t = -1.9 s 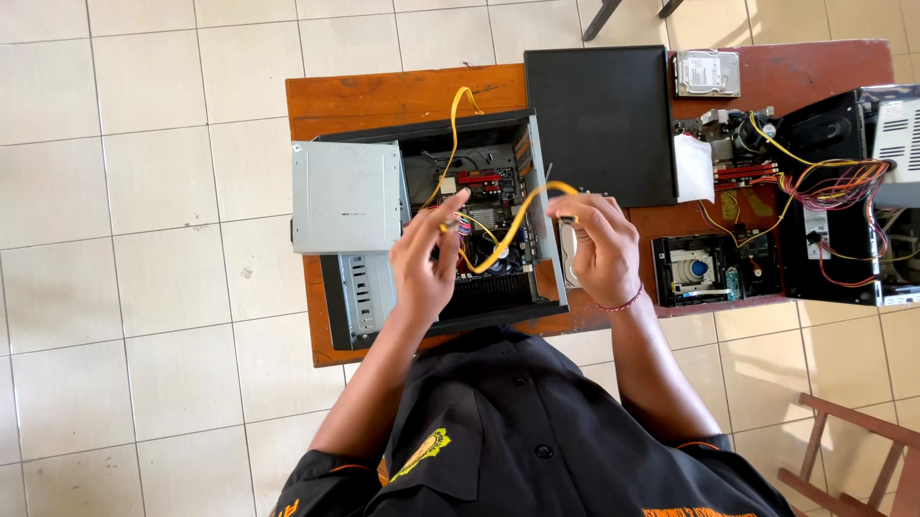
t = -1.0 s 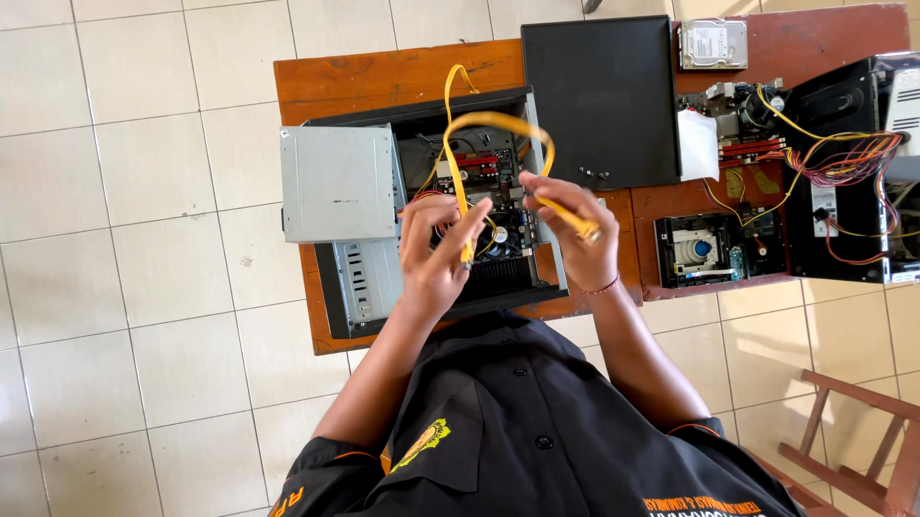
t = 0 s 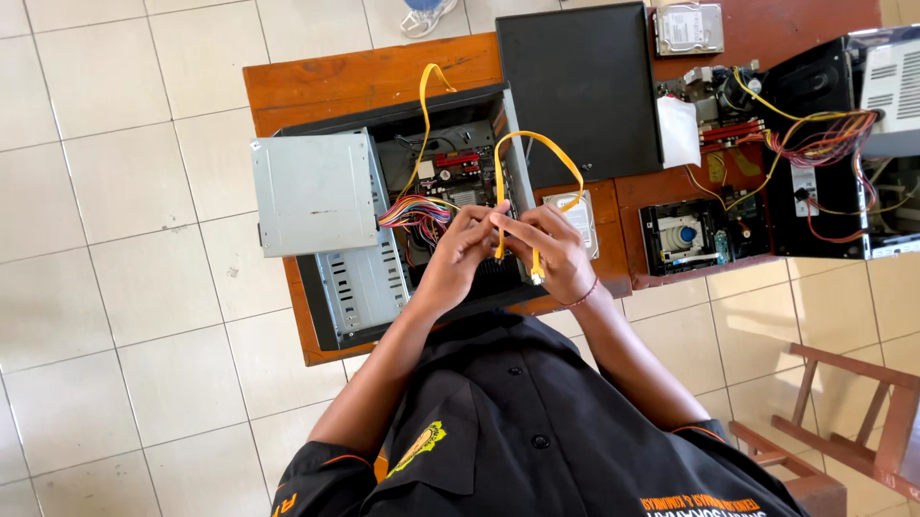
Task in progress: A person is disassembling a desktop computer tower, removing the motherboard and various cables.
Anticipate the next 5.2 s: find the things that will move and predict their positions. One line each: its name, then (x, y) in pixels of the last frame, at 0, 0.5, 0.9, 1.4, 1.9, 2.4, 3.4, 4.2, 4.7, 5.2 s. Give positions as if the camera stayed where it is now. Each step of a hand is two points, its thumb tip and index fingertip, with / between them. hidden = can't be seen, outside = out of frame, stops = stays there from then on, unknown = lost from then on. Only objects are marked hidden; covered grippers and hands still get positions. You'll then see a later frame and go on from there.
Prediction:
yellow SATA cable: (546, 141) (628, 93) (612, 70) (638, 58) (644, 69) stops
yellow SATA cable: (424, 103) (424, 103) (424, 103) (424, 103) (424, 103) (416, 105) (523, 193) (484, 182) (444, 184) (418, 260)
left hand: (483, 239)/(505, 204) (493, 249)/(512, 204) (482, 285)/(498, 271) (476, 287)/(489, 272) (473, 285)/(486, 271) (471, 285)/(483, 270) (415, 174)/(419, 166) (370, 176)/(397, 196) (311, 178)/(328, 158) (336, 172)/(344, 152)
right hand: (510, 235)/(496, 215) (581, 149)/(573, 142) (586, 131)/(573, 116) (583, 123)/(580, 114) (606, 141)/(590, 121) (407, 136)/(413, 146) (532, 189)/(515, 188) (580, 193)/(573, 191) (533, 236)/(520, 249) (508, 257)/(487, 263)

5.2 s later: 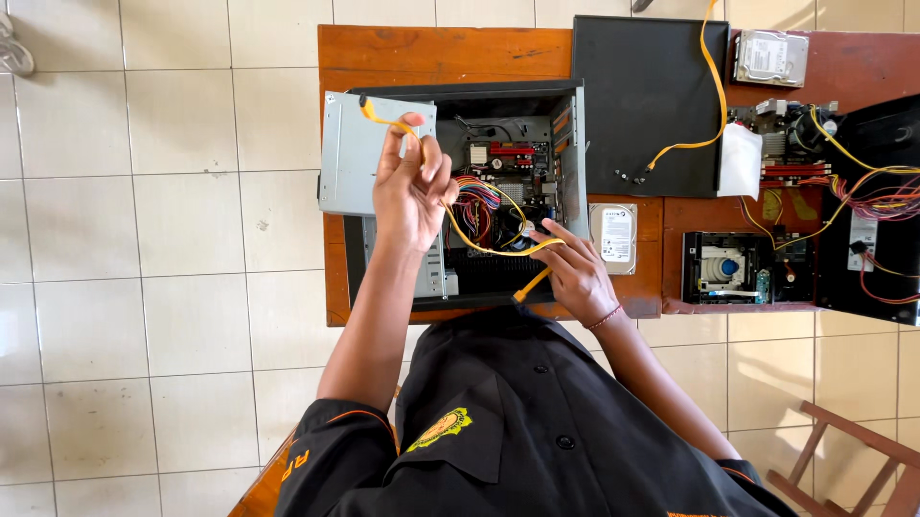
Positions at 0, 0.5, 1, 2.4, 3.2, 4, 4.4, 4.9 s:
yellow SATA cable: (467, 240) (481, 223) (555, 233) (491, 211) (527, 203) (561, 327) (552, 294) (571, 223)
left hand: (410, 137)/(422, 119) (442, 157)/(481, 178) (556, 244)/(574, 248) (395, 150)/(420, 212) (383, 169)/(410, 227) (510, 265)/(527, 261) (494, 261)/(519, 248) (466, 276)/(483, 280)
right hand: (554, 254)/(532, 256) (554, 267)/(531, 258) (546, 258)/(540, 256) (550, 227)/(535, 227) (622, 196)/(621, 197) (681, 282)/(688, 314) (685, 241)/(674, 231) (698, 197)/(669, 181)

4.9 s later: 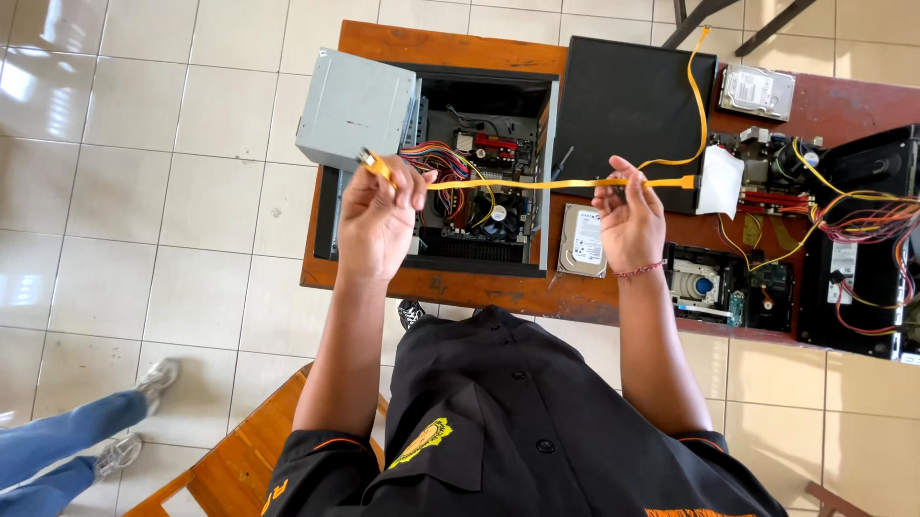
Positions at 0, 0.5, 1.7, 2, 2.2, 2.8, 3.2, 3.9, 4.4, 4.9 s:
yellow SATA cable: (517, 184) (527, 297) (539, 200) (548, 199) (544, 199) (545, 253) (600, 217) (618, 170) (601, 160) (601, 160)
left hand: (386, 177)/(403, 186) (485, 186)/(505, 182) (558, 206)/(549, 188) (571, 207)/(558, 188) (569, 203)/(555, 185) (483, 149)/(488, 155) (531, 155)/(521, 148) (468, 228)/(471, 215) (453, 225)/(469, 222) (440, 192)/(455, 188)
right hand: (640, 175)/(617, 161) (592, 189)/(574, 191) (552, 182)/(539, 157) (525, 187)/(515, 168) (534, 212)/(522, 192) (551, 232)/(530, 222) (639, 187)/(626, 175) (652, 179)/(652, 184) (552, 170)/(546, 173) (483, 180)/(480, 184)

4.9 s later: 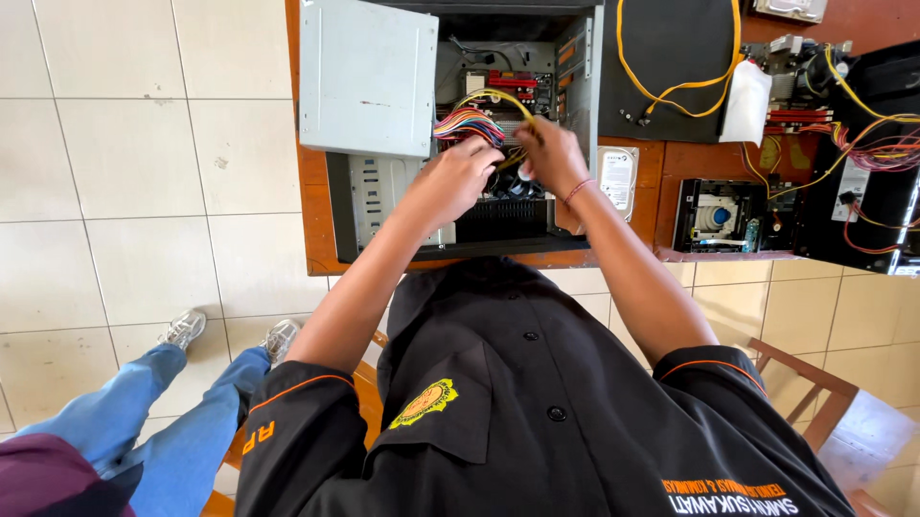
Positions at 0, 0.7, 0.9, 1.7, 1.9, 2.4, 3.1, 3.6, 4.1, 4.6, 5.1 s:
motherboard with red slots and CPU fan: (506, 126) (506, 126) (506, 126) (506, 126) (506, 126) (506, 126) (506, 126) (510, 126) (518, 122) (510, 123) (513, 100)
left hand: (487, 166)/(501, 157) (477, 160)/(497, 154) (466, 162)/(498, 158) (455, 163)/(489, 142) (455, 163)/(490, 141) (458, 164)/(489, 148) (461, 164)/(492, 145) (477, 166)/(485, 165) (491, 183)/(501, 155) (491, 199)/(472, 163) (505, 168)/(496, 139)
right hand: (520, 135)/(515, 139) (516, 153)/(512, 149) (501, 190)/(496, 155) (507, 199)/(496, 160) (491, 189)/(499, 162) (460, 189)/(475, 187) (472, 171)/(481, 172) (476, 176)/(483, 167) (481, 185)/(482, 165) (479, 184)/(494, 189) (498, 154)/(515, 174)

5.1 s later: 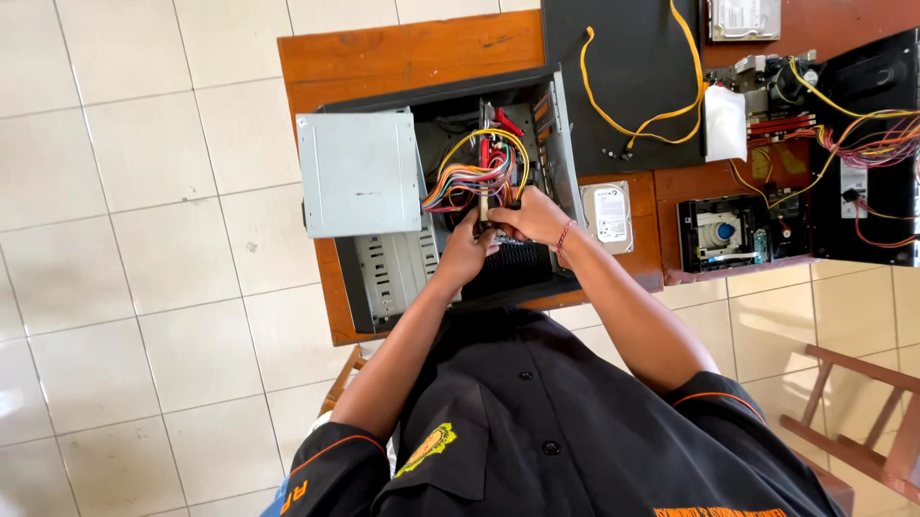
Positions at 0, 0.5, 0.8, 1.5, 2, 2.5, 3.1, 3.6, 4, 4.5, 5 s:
motherboard with red slots and CPU fan: (496, 165) (506, 163) (508, 164) (507, 169) (504, 172) (505, 166) (504, 167) (503, 166) (505, 165) (510, 174) (510, 179)
left hand: (495, 228)/(484, 203) (487, 229)/(480, 196) (482, 235)/(477, 193) (480, 228)/(476, 192) (481, 232)/(473, 195) (480, 233)/(472, 194) (481, 233)/(475, 188) (475, 231)/(475, 191) (480, 229)/(478, 194) (484, 234)/(482, 193) (504, 244)/(481, 202)
right hand: (489, 215)/(507, 231) (490, 218)/(497, 224) (489, 216)/(494, 219) (512, 212)/(515, 199) (517, 233)/(506, 220) (488, 216)/(499, 222) (498, 208)/(496, 212) (500, 199)/(502, 203) (507, 199)/(506, 195) (508, 194)/(511, 192) (480, 204)/(496, 186)

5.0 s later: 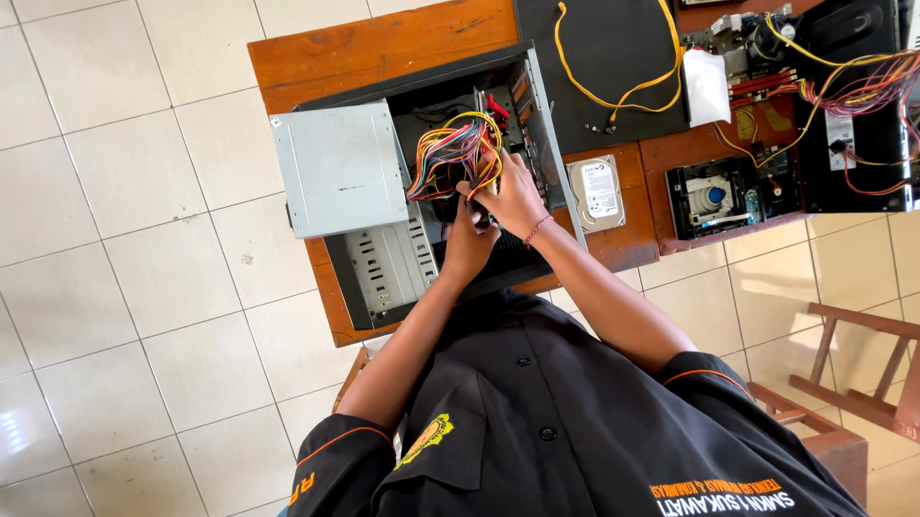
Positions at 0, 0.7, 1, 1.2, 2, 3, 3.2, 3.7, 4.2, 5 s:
motherboard with red slots and CPU fan: (492, 158) (496, 164) (501, 170) (501, 170) (513, 169) (524, 154) (524, 151) (526, 149) (542, 138) (489, 131)
left hand: (493, 226)/(466, 187) (496, 230)/(482, 188) (494, 230)/(483, 187) (492, 230)/(481, 188) (506, 228)/(498, 184) (524, 228)/(514, 191) (524, 229)/(515, 193) (531, 232)/(517, 186) (495, 185)/(500, 167) (412, 170)/(459, 152)
right hand: (465, 188)/(479, 168) (509, 171)/(492, 159) (520, 141)/(503, 114) (507, 129)/(491, 106) (476, 129)/(472, 129) (505, 149)/(522, 113) (500, 160)/(525, 118) (517, 156)/(525, 110) (544, 131)/(545, 76) (487, 223)/(460, 175)

